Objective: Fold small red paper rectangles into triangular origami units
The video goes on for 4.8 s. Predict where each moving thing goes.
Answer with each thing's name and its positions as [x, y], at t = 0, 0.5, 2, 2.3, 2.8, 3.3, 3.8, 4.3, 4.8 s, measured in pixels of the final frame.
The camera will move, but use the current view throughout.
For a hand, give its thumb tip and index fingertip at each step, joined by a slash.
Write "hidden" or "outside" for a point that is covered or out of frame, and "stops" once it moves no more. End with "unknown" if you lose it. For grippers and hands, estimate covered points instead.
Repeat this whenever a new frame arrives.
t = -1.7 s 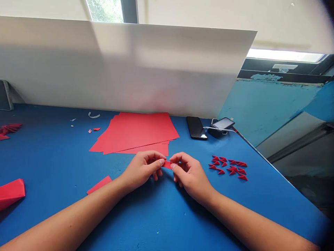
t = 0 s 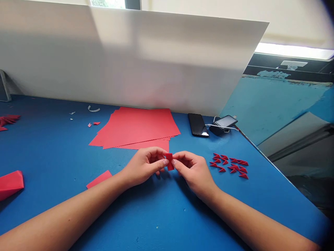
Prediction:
right hand: [171, 162]/[169, 162] [171, 170]/[167, 166] [168, 163]/[169, 164] [169, 163]/[170, 164] stops

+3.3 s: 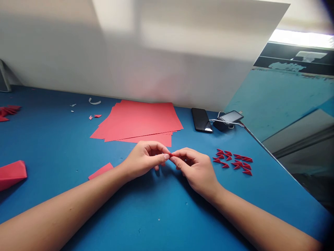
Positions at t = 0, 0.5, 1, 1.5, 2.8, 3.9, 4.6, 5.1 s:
right hand: [172, 158]/[170, 158] [173, 158]/[171, 158] [174, 158]/[170, 158] [174, 158]/[172, 157] [175, 158]/[173, 159] [174, 157]/[173, 158] [172, 157]/[171, 159] [174, 157]/[175, 164]

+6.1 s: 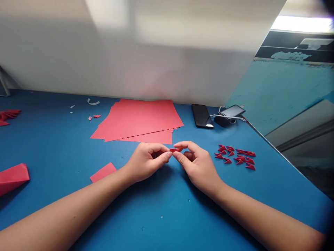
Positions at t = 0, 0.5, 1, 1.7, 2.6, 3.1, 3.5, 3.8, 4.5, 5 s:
small folded red paper piece: [175, 150] [176, 150] [175, 149] [171, 153] [171, 164] stops
left hand: [172, 155]/[171, 161] [173, 154]/[171, 157] [172, 153]/[173, 152] [169, 152]/[168, 155] [166, 161]/[166, 165] [167, 162]/[166, 164] [168, 163]/[166, 165] [168, 163]/[166, 165] [168, 163]/[165, 167] [170, 167]/[171, 170]
right hand: [175, 152]/[173, 151] [176, 154]/[172, 144] [175, 153]/[170, 144] [176, 156]/[175, 155] [178, 162]/[175, 165] [178, 160]/[175, 147] stops

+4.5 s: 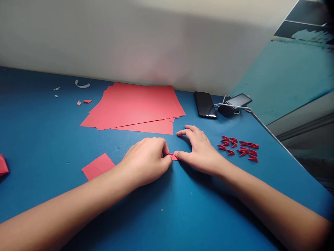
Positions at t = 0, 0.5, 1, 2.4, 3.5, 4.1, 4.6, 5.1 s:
left hand: [169, 154]/[166, 158] [171, 158]/[172, 161] [172, 163]/[177, 165] [173, 165]/[175, 169] unknown
right hand: [177, 152]/[177, 136] [177, 152]/[178, 136] [178, 151]/[178, 136] [177, 152]/[179, 136] [174, 152]/[178, 137] [182, 159]/[183, 157] [180, 159]/[181, 157] [179, 157]/[179, 155]

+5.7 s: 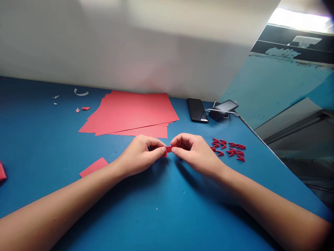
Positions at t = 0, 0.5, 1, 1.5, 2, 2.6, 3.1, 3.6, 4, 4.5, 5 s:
small folded red paper piece: [169, 150] [168, 151] [168, 162] [171, 161] [168, 162] stops
left hand: [165, 150]/[169, 156] [164, 152]/[167, 158] [165, 161]/[166, 164] [166, 163]/[163, 168] [164, 163]/[162, 165] [165, 163]/[161, 163] [165, 164]/[162, 163] [164, 165]/[161, 164] [165, 165]/[163, 164] [165, 164]/[167, 162] [166, 165]/[168, 161]
right hand: [174, 149]/[172, 149] [172, 152]/[169, 153] [173, 159]/[171, 161] [174, 160]/[171, 163] [174, 160]/[171, 163] [172, 160]/[171, 163] [172, 160]/[172, 163] [172, 161]/[172, 163] [174, 164]/[171, 168] [176, 169]/[168, 172] [175, 167]/[167, 169]

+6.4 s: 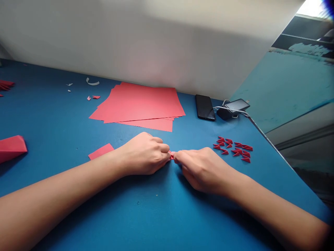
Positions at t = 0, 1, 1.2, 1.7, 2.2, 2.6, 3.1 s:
small folded red paper piece: [172, 155] [172, 155] [173, 155] [176, 152] [177, 147] stops
left hand: [170, 157]/[159, 161] [169, 155]/[169, 151] [172, 156]/[171, 155] [176, 153]/[174, 156] [175, 147]/[175, 151] [179, 146]/[176, 153] [176, 143]/[173, 152]
right hand: [184, 163]/[178, 164] [185, 168]/[180, 168] [179, 158]/[174, 155] [177, 154]/[176, 156] [176, 152]/[174, 157] [181, 151]/[178, 158] [178, 152]/[175, 156]

